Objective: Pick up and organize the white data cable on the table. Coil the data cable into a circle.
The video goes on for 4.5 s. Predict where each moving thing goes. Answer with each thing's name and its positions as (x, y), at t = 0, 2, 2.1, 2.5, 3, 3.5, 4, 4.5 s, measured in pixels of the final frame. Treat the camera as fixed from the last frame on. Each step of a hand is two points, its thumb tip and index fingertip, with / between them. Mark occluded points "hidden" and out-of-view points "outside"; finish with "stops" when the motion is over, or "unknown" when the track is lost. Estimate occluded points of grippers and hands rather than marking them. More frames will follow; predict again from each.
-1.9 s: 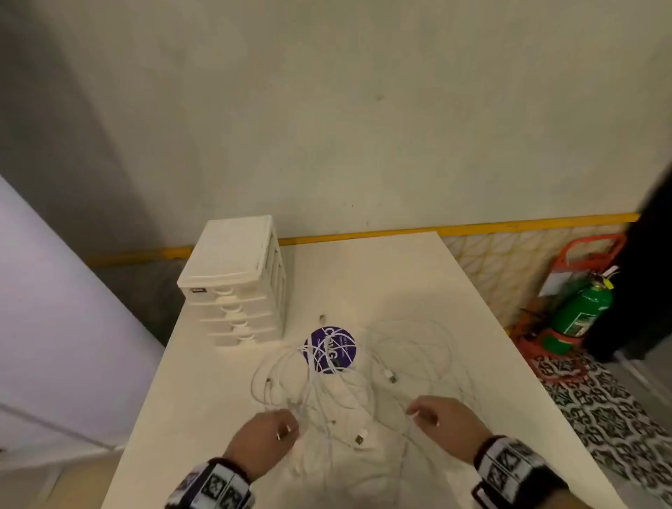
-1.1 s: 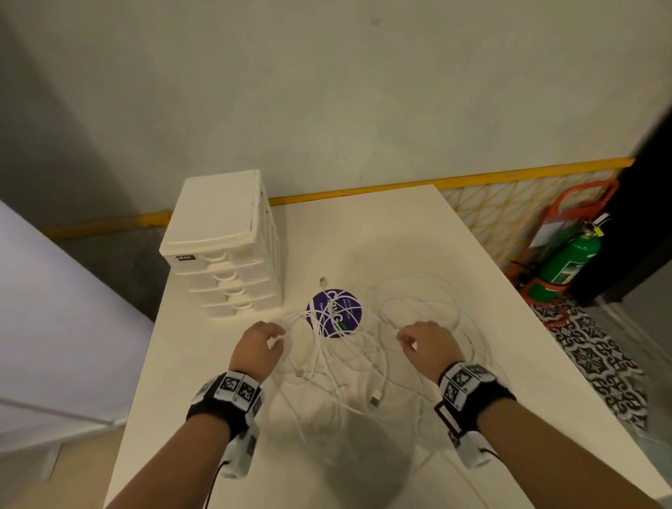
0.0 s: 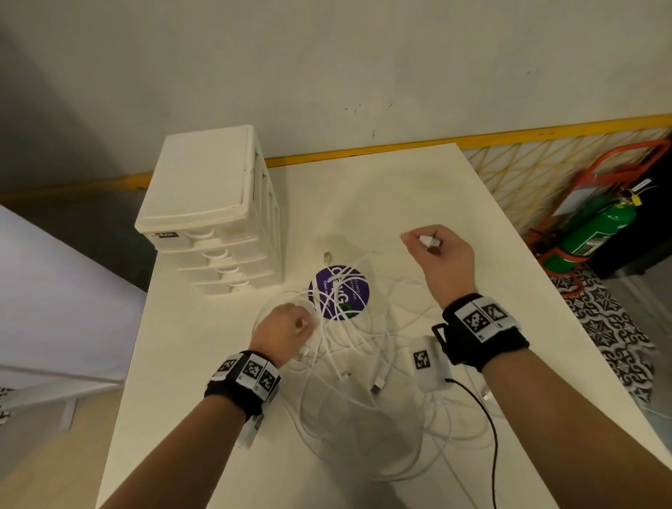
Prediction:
white USB data cable bunch: (368, 357) (383, 349) (383, 352) (373, 336) (380, 344) (390, 365) (403, 356) (413, 349)
right hand: (406, 236)/(410, 239) (406, 270)/(408, 280) (410, 267)/(412, 281) (407, 251)/(401, 225) (392, 236)/(382, 209) (403, 265)/(385, 241) (405, 257)/(403, 228) (412, 246)/(425, 228)

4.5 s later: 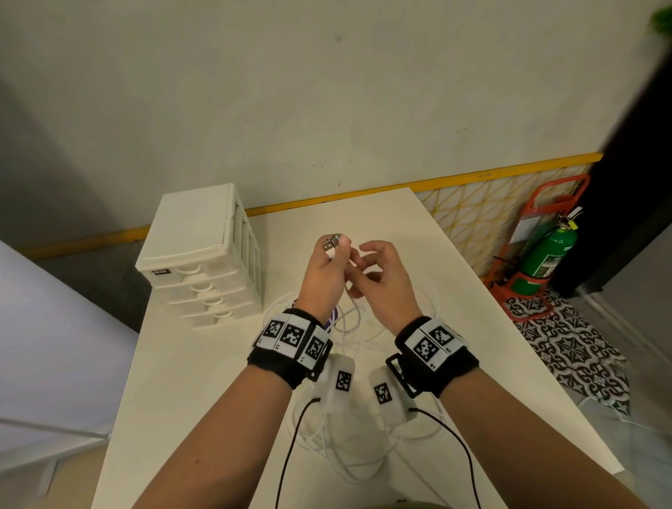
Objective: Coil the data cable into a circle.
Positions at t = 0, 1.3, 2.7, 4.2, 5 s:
white USB data cable bunch: (359, 346) (349, 333) (368, 344) (377, 339) (377, 317)
left hand: (344, 237)/(350, 243) (266, 173)/(277, 189) (343, 224)/(341, 258) (366, 282)/(347, 296) (317, 210)/(321, 243)
right hand: (347, 263)/(357, 249) (344, 315)/(363, 255) (354, 243)/(349, 254) (358, 275)/(351, 273) (360, 305)/(365, 269)

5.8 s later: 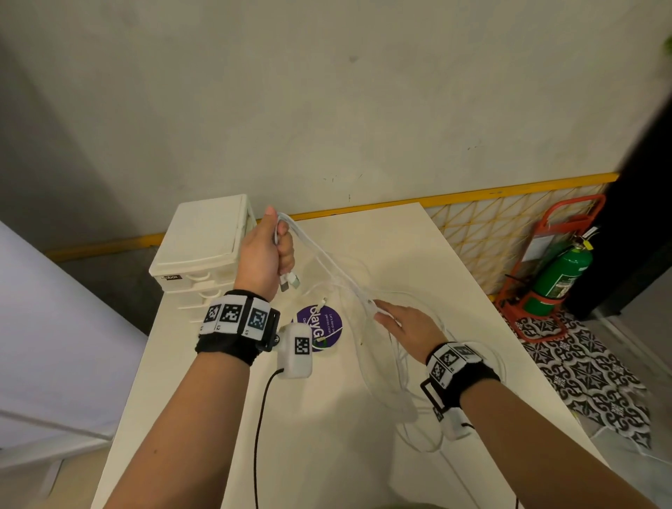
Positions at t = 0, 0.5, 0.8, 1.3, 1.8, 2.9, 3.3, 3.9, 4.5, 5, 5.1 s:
white USB data cable bunch: (373, 320) (372, 302) (368, 319) (367, 329) (372, 318) (360, 333) (369, 326) (347, 341) (371, 338) (371, 330) (370, 330)
left hand: (270, 207)/(282, 233) (236, 216)/(254, 237) (276, 218)/(287, 242) (290, 212)/(299, 238) (269, 209)/(282, 236) (329, 255)/(317, 284) (317, 220)/(324, 251) (274, 207)/(289, 223) (351, 283)/(330, 295) (328, 260)/(314, 278) (326, 259)/(313, 276)
right hand: (378, 317)/(372, 302) (409, 275)/(401, 284) (402, 295)/(394, 271) (362, 311)/(359, 307) (391, 310)/(390, 313) (337, 282)/(333, 290) (347, 279)/(345, 286) (330, 317)/(316, 303) (363, 307)/(367, 296) (363, 300)/(370, 297) (363, 301)/(365, 297)

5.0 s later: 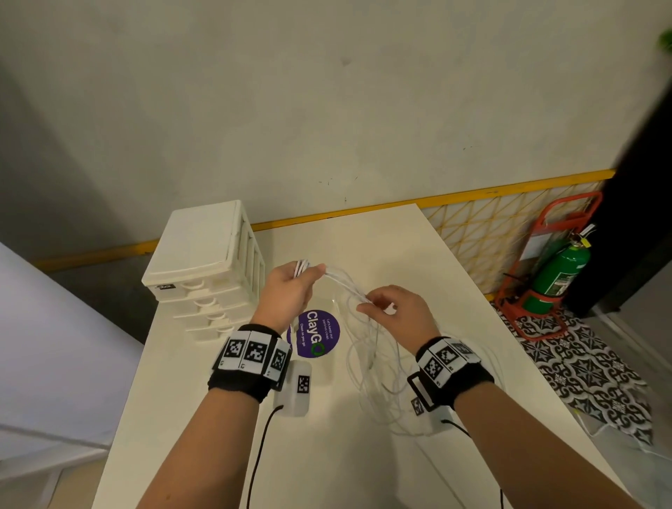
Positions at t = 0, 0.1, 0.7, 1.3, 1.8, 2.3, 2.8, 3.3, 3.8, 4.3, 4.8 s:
left hand: (322, 266)/(309, 285) (321, 265)/(308, 283) (343, 279)/(346, 301) (326, 273)/(330, 291) (329, 275)/(334, 293) (340, 286)/(335, 306) (357, 314)/(358, 321) (361, 308)/(360, 316) (355, 307)/(351, 320) (340, 300)/(334, 313) (353, 299)/(353, 310)
right hand: (359, 306)/(366, 302) (359, 307)/(362, 302) (374, 300)/(371, 290) (368, 324)/(372, 314) (388, 310)/(371, 312) (369, 327)/(379, 328) (361, 321)/(352, 304) (364, 322)/(356, 294) (362, 325)/(360, 295) (368, 323)/(357, 312) (379, 309)/(383, 295)

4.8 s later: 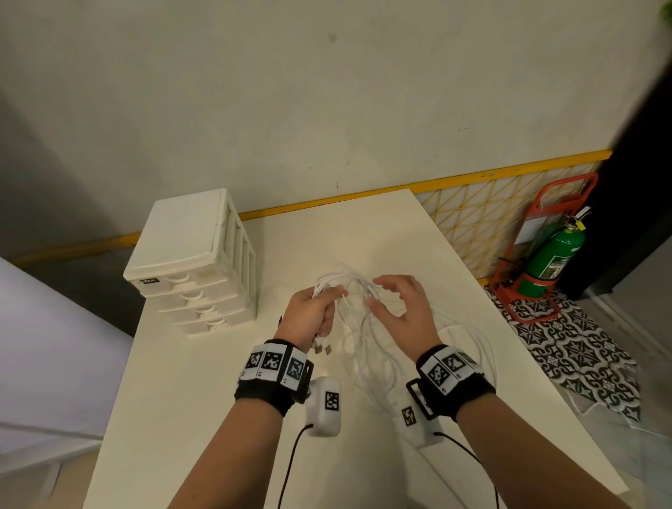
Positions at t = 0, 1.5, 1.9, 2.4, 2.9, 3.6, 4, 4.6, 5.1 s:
white USB data cable bunch: (362, 331) (358, 329) (358, 329) (351, 323) (354, 329) (348, 304) (334, 289) (339, 303) (349, 313)
left hand: (343, 291)/(342, 301) (311, 254)/(309, 280) (295, 247)/(294, 273) (323, 247)/(318, 274) (317, 254)/(313, 284) (299, 239)/(318, 272) (261, 203)/(293, 218) (333, 243)/(328, 256) (348, 265)/(346, 297)
right hand: (369, 301)/(373, 286) (356, 308)/(381, 327) (400, 316)/(404, 313) (336, 314)/(339, 276) (344, 297)/(361, 255) (342, 267)/(347, 274) (333, 294)/(332, 297) (331, 296)/(324, 288) (333, 284)/(343, 268)

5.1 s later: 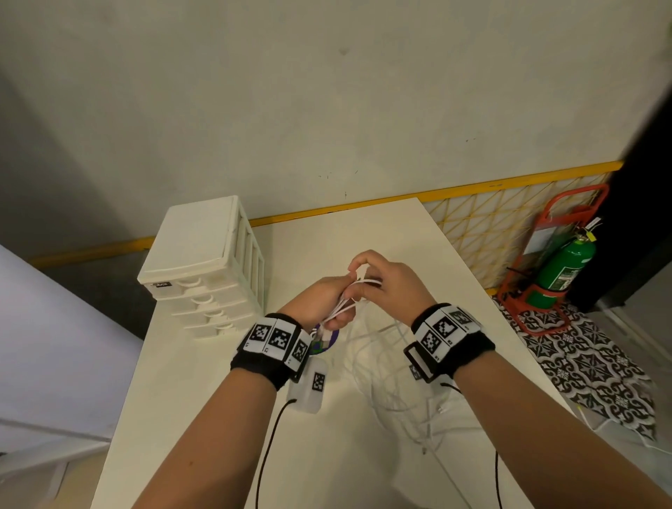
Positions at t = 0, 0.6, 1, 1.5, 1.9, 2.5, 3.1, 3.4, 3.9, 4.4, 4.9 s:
left hand: (357, 272)/(355, 304) (339, 270)/(319, 292) (326, 236)/(317, 266) (311, 225)/(305, 257) (296, 219)/(295, 242) (313, 235)/(311, 260) (355, 266)/(355, 305) (355, 258)/(331, 287) (315, 259)/(303, 281) (330, 256)/(322, 285) (317, 250)/(315, 277)
right hand: (343, 291)/(352, 276) (368, 322)/(373, 290) (372, 291)/(370, 287) (366, 269)/(373, 267) (381, 285)/(394, 277) (348, 286)/(370, 235) (369, 270)/(363, 276) (368, 283)/(365, 299) (384, 280)/(379, 282) (372, 288)/(369, 305) (357, 299)/(356, 310)

